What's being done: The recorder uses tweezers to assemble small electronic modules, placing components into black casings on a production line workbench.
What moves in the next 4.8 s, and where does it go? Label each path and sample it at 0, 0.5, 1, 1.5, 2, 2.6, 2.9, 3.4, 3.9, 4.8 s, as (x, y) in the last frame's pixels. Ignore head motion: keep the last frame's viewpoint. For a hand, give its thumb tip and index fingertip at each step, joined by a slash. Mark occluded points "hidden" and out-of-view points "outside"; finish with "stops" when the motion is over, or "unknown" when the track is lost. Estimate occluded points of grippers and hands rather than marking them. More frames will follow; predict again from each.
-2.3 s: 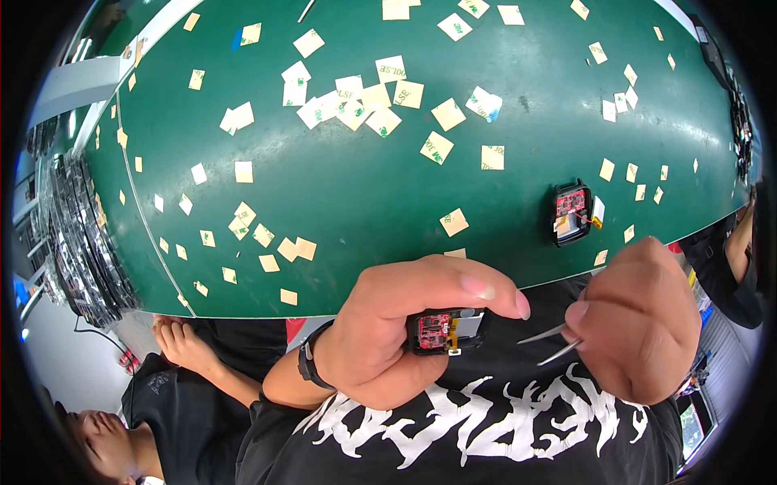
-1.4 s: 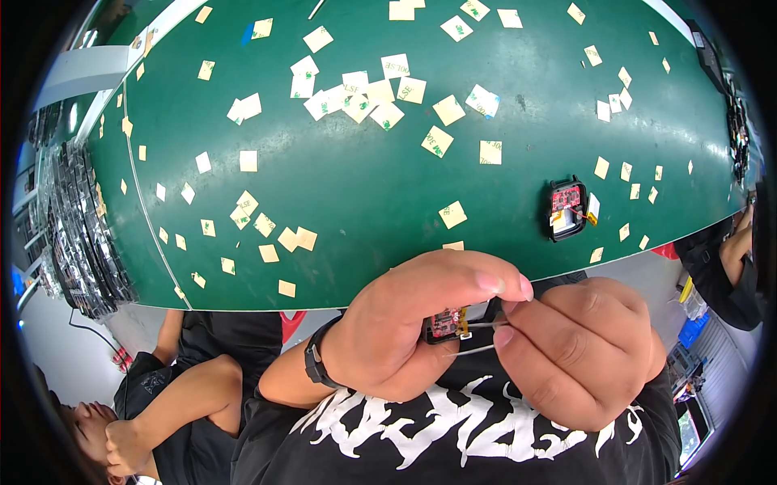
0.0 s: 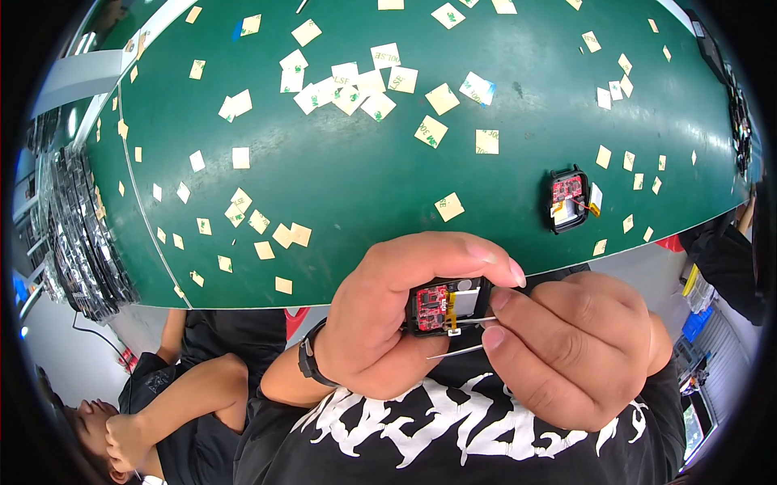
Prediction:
metal tweezers: (471, 336) (475, 337) (470, 330) (477, 325) (469, 335) (473, 338) (473, 369) (482, 472) outside (478, 464)
black casing with red circuit board: (446, 307) (447, 307) (443, 304) (442, 300) (442, 306) (444, 316) (439, 349) outside outside (416, 460)
left hand: (477, 332)/(481, 254) (478, 342)/(482, 259) (476, 330)/(480, 257) (480, 342)/(472, 253) (477, 344)/(472, 259) (473, 335)/(484, 276) (474, 358)/(473, 319) (486, 463)/outside (470, 481)/outside (462, 426)/outside
right hand: (503, 328)/(505, 321) (509, 331)/(507, 328) (501, 333)/(503, 319) (501, 330)/(506, 323) (502, 328)/(506, 321) (510, 334)/(504, 331) (514, 369)/(512, 367) (526, 463)/(524, 479) (539, 484)/outside (514, 451)/(516, 482)

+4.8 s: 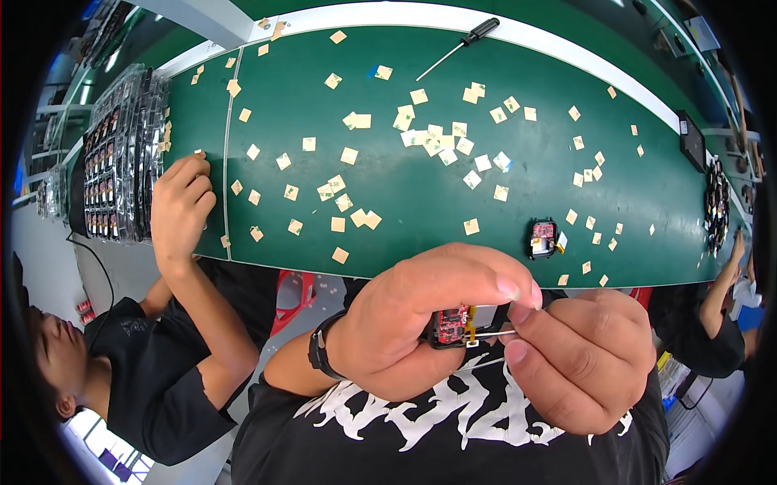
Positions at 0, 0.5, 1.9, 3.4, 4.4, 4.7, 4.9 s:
metal tweezers: (493, 347) (492, 343) hidden (543, 345) (510, 349) stops
black casing with red circuit board: (465, 324) (464, 323) (473, 274) (496, 321) stops
left hand: (480, 328)/(505, 286) (479, 329)/(504, 287) (464, 295)/(472, 254) (455, 339)/(494, 290) (459, 341)/(502, 294) (462, 339)/(512, 284) (460, 342)/(509, 289)
right hand: (512, 348)/(520, 345) (513, 339)/(517, 344) (497, 290)/(507, 288) (557, 336)/(569, 323) (537, 350)/(534, 338) (539, 346)/(539, 332) (536, 351)/(535, 338)

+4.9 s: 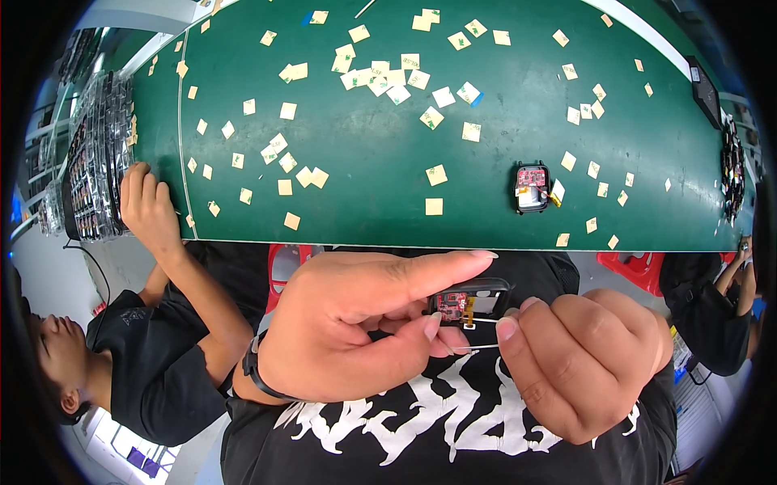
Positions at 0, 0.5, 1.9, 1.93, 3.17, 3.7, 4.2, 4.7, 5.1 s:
metal tweezers: (486, 333) (499, 337) (474, 334) (475, 334) (467, 332) (469, 327) (466, 330) (461, 330) (469, 337)
black casing with red circuit board: (469, 302) (466, 294) (460, 302) (460, 302) (455, 300) (453, 296) (452, 300) (448, 298) (419, 272)
left hand: (421, 320)/(478, 253) (416, 309)/(470, 240) (402, 311)/(455, 253) (402, 311)/(454, 254) (402, 307)/(448, 252) (398, 304)/(447, 248) (400, 309)/(448, 250) (417, 317)/(451, 254) (394, 290)/(414, 222)
right hand: (522, 334)/(515, 321) (534, 342)/(531, 322) (508, 331)/(501, 322) (508, 330)/(500, 323) (499, 342)/(493, 324) (499, 338)/(494, 316) (500, 339)/(493, 319) (500, 338)/(491, 321) (505, 343)/(501, 317)

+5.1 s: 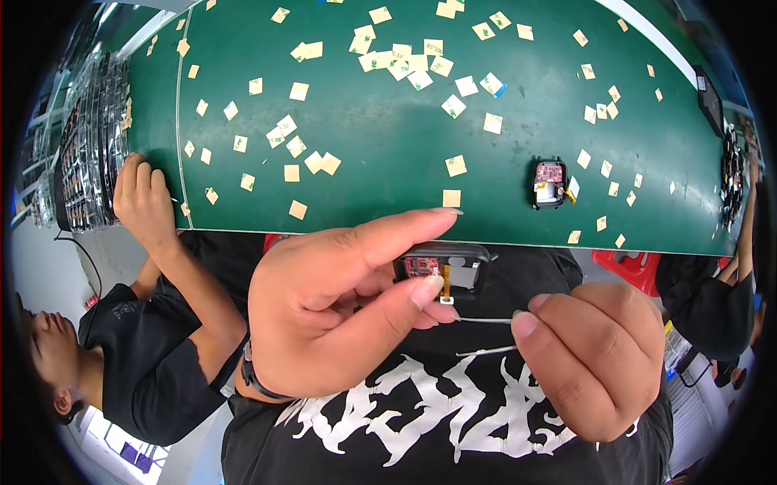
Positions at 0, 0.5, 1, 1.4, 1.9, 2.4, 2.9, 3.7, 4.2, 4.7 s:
metal tweezers: (493, 336) (455, 329) (414, 334) (454, 309) (493, 248) (641, 126) (718, 158) (691, 187) (649, 225) (576, 230)
black casing with red circuit board: (442, 269) (435, 291) (412, 296) (378, 267) (360, 236) (187, 175) (176, 154) hidden hidden hidden
black casing with red circuit board: (549, 182) (549, 182) (549, 182) (549, 182) (549, 182) (549, 182) (549, 182) (544, 199) (468, 166) (439, 189)
black casing with red circuit board: hidden hidden hidden hidden hidden hidden hidden hidden (643, 181) (580, 161)
left hand: (415, 288)/(437, 216) (364, 301)/(414, 231) (336, 304)/(391, 238) (343, 291)/(362, 214) (350, 246)/(366, 194) (185, 175)/(181, 162) (170, 161)/(154, 177) (540, 214)/(556, 172) (476, 172)/(471, 141) (437, 200)/(437, 147)
right hand: (526, 342)/(530, 316) (492, 335)/(483, 315) (464, 335)/(447, 310) (491, 299)/(475, 286) (502, 260)/(507, 238) (642, 139)/(644, 140) (715, 153)/(722, 156) (731, 149)/(731, 151) (646, 193)/(663, 197) (573, 250)/(585, 236)

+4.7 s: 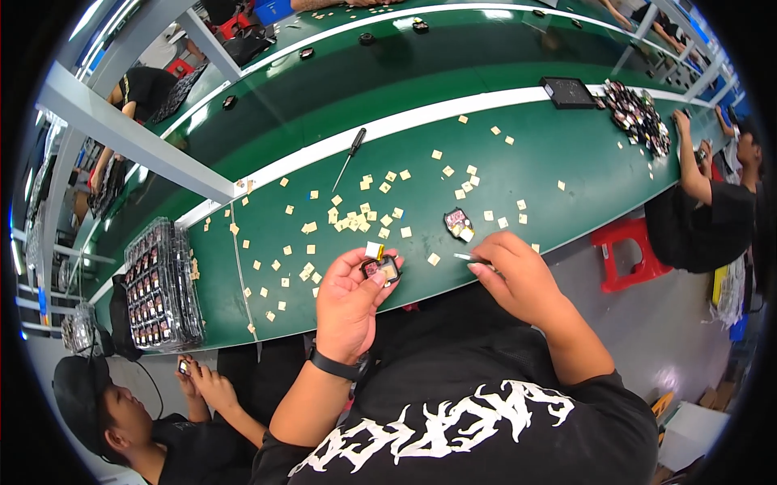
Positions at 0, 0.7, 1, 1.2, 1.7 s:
metal tweezers: (467, 257) (442, 251) (442, 234) (451, 228) (471, 214)
black casing with red circuit board: (380, 269) (420, 238) (418, 224) (426, 222) (452, 211)
left hand: (381, 274)/(374, 252) (420, 249)/(413, 229) (418, 232)/(406, 215) (426, 230)/(415, 212) (454, 220)/(445, 202)
right hand: (474, 269)/(474, 257) (446, 260)/(453, 261) (450, 241)/(455, 236) (469, 216)/(468, 198) (478, 219)/(476, 211)

